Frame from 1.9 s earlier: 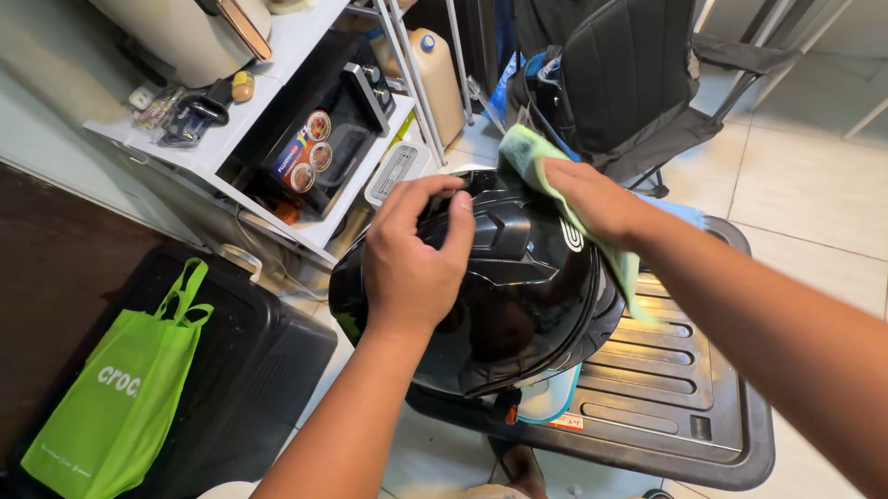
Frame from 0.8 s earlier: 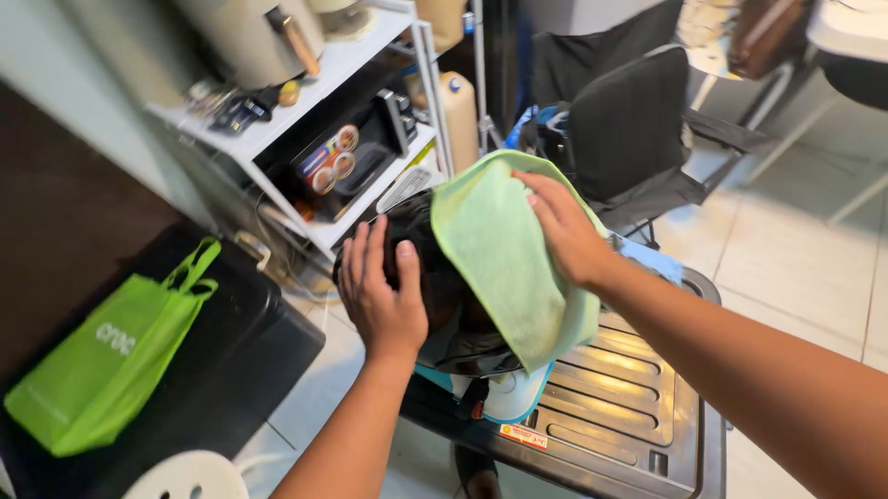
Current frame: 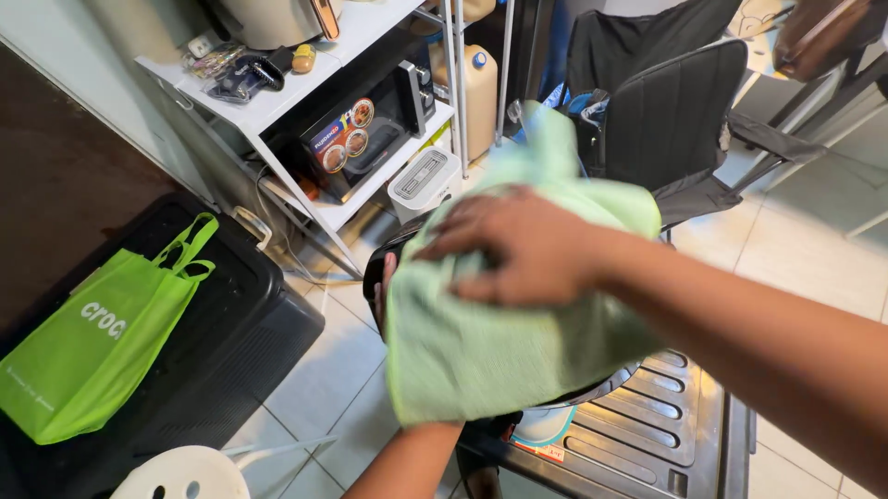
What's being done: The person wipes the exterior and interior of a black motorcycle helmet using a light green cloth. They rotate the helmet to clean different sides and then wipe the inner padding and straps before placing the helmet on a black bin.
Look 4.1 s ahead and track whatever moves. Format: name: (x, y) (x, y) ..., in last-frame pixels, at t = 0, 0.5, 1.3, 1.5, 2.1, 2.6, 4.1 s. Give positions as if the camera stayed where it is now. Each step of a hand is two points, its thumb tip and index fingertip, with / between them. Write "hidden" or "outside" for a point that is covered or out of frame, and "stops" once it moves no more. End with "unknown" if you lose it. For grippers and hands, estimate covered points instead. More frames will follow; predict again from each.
black motorcycle helmet: (506, 312) (512, 310) (498, 306) (507, 293) (518, 295) (653, 360) (471, 316)
light green microfiber cloth: (513, 284) (512, 268) (582, 299) (596, 322) (628, 387) (799, 425) (620, 362)
left hand: (481, 299)/(430, 255) (440, 283)/(431, 258) (448, 285)/(428, 249) (432, 272)/(385, 258) (384, 229)/(400, 221) (643, 330)/(606, 244) (319, 254)/(348, 250)
right hand: (480, 292)/(445, 255) (472, 242)/(453, 224) (617, 235)/(596, 206) (654, 278)/(630, 254) (675, 288)/(622, 292) (829, 321)/(741, 305) (629, 278)/(595, 293)

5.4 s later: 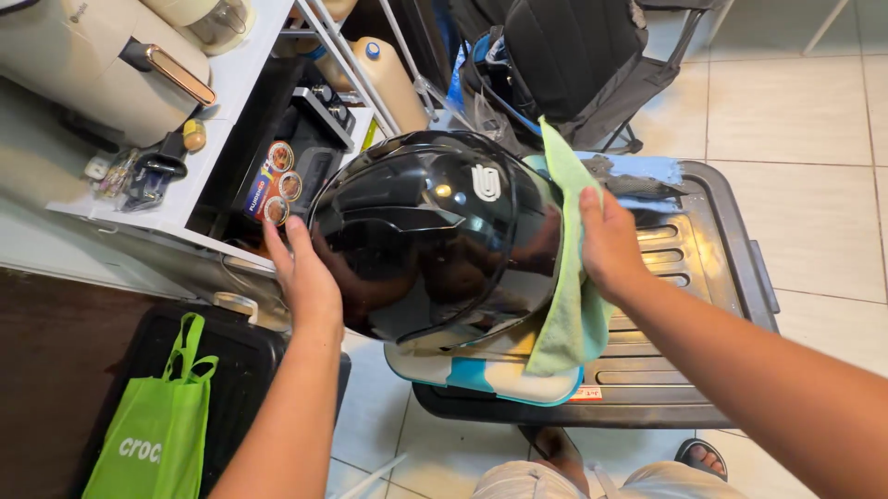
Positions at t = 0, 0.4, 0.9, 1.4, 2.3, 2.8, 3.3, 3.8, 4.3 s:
black motorcycle helmet: (437, 238) (434, 239) (420, 240) (447, 241) (434, 235) (403, 231) (413, 228) (438, 223) (425, 222)
light green microfiber cloth: (572, 263) (654, 146) (417, 243) (426, 249) (345, 266) (396, 302) (345, 182) (372, 190) (341, 264)
left hand: (290, 226)/(284, 218) (291, 206)/(309, 195) (305, 195)/(328, 183) (315, 206)/(320, 189) (307, 270)/(289, 256) (373, 314)/(381, 280) (372, 140)/(389, 161) (352, 234)/(319, 213) (370, 255)/(345, 249)
right hand: (588, 191)/(567, 193) (738, 77)/(638, 69) (400, 244)/(398, 171) (387, 195)/(374, 147) (377, 115)/(363, 110) (396, 146)/(388, 124) (437, 124)/(409, 124) (441, 123)/(429, 125) (436, 123)/(420, 121)

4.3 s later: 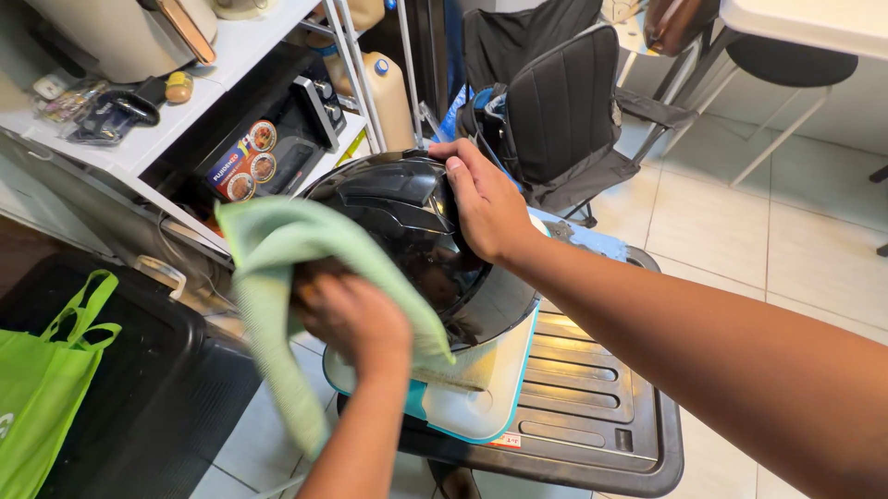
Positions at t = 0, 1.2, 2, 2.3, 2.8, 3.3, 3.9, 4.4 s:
black motorcycle helmet: (416, 249) (405, 254) (505, 208) (563, 234) outside hidden hidden hidden
light green microfiber cloth: (312, 270) (279, 276) (278, 272) (262, 387) hidden hidden hidden hidden
left hand: (346, 269)/(320, 256) (354, 247)/(347, 229) (351, 238)/(282, 201) (126, 415)/(212, 298) unknown
right hand: (454, 159)/(437, 153) (488, 190)/(475, 166) (564, 238)/(535, 222) (637, 266)/(512, 269) (709, 378)/(544, 431) outside outside outside

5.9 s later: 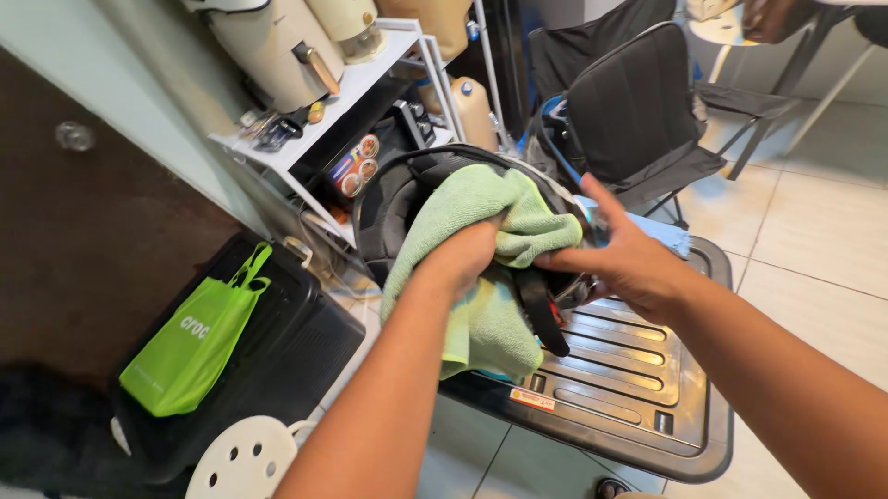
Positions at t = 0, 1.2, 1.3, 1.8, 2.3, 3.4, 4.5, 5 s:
black motorcycle helmet: (472, 229) (492, 228) (489, 229) (470, 230) (442, 225) (454, 226) (455, 228) (455, 236)
light green microfiber cloth: (472, 256) (307, 214) (329, 197) (289, 254) (395, 164) (387, 199) (402, 201) (406, 200)
left hand: (501, 195)/(507, 193) (319, 184)/(328, 172) (338, 164)/(343, 150) (306, 235)/(303, 226) (421, 123)/(420, 116) (474, 138)/(471, 138) (476, 148)/(476, 137) (480, 148)/(479, 144)
right hand: (549, 259)/(574, 187) (600, 142)/(610, 146) (596, 140)/(604, 144) (561, 134)/(555, 116) (532, 135)/(531, 123) (519, 144)/(533, 146) (495, 143)/(511, 143) (492, 146)/(512, 147)

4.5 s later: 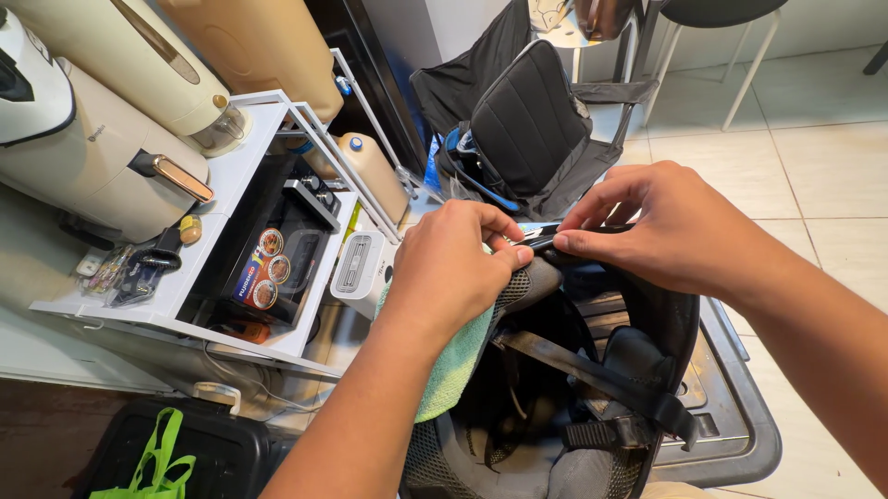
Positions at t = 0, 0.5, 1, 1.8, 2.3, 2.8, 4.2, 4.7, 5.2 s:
black motorcycle helmet: (548, 374) (545, 381) (536, 383) (526, 372) (531, 376) (532, 381) (549, 376) stops
light green microfiber cloth: (451, 360) (449, 351) (429, 355) (393, 375) (406, 399) (404, 390) (443, 395) stops
left hand: (529, 258)/(512, 239) (529, 253)/(512, 244) (503, 253)/(485, 245) (459, 270)/(447, 267) (464, 284)/(453, 273) (462, 275)/(452, 269) (496, 279)/(482, 266) (487, 277)/(480, 273) (477, 274)/(469, 268)
right hand: (551, 244)/(561, 234) (542, 246)/(560, 237) (523, 257)/(520, 237) (533, 248)/(546, 239) (532, 255)/(537, 238) (535, 254)/(543, 242) (516, 271)/(513, 255) (508, 272)/(506, 256) (494, 266)/(501, 257)

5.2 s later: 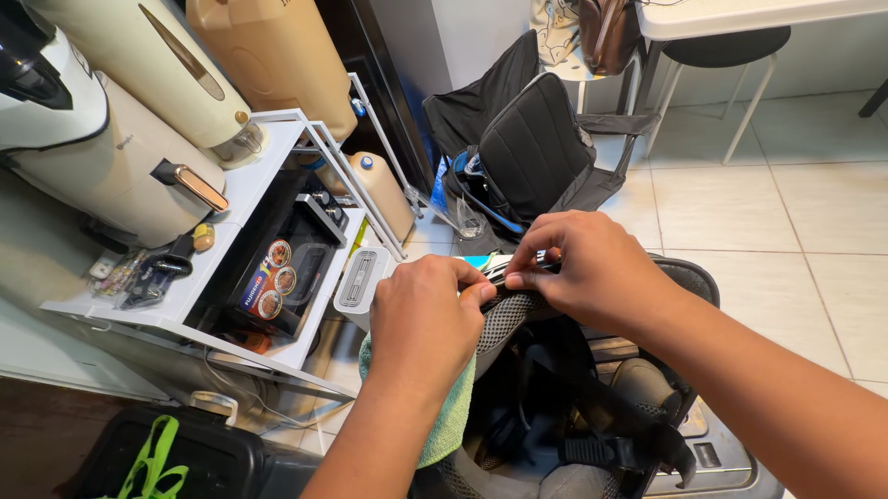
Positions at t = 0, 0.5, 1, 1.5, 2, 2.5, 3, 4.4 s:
black motorcycle helmet: (555, 388) (558, 388) (562, 393) (554, 391) (557, 384) (556, 384) (558, 379) (521, 394)
light green microfiber cloth: (451, 409) (443, 414) (438, 422) (431, 396) (436, 390) (476, 341) (470, 350) outside
left hand: (489, 288)/(480, 283) (492, 304)/(491, 291) (487, 306)/(485, 297) (507, 293)/(484, 287) (512, 285)/(488, 282) (567, 258)/(548, 253) (562, 264)/(528, 263) (380, 380)/(374, 378)
right hand: (506, 281)/(513, 274) (521, 278)/(520, 268) (522, 293)/(514, 278) (544, 268)/(547, 262) (586, 256)/(587, 259) (606, 259)/(590, 255) (610, 262)/(601, 262) (410, 321)/(414, 304)

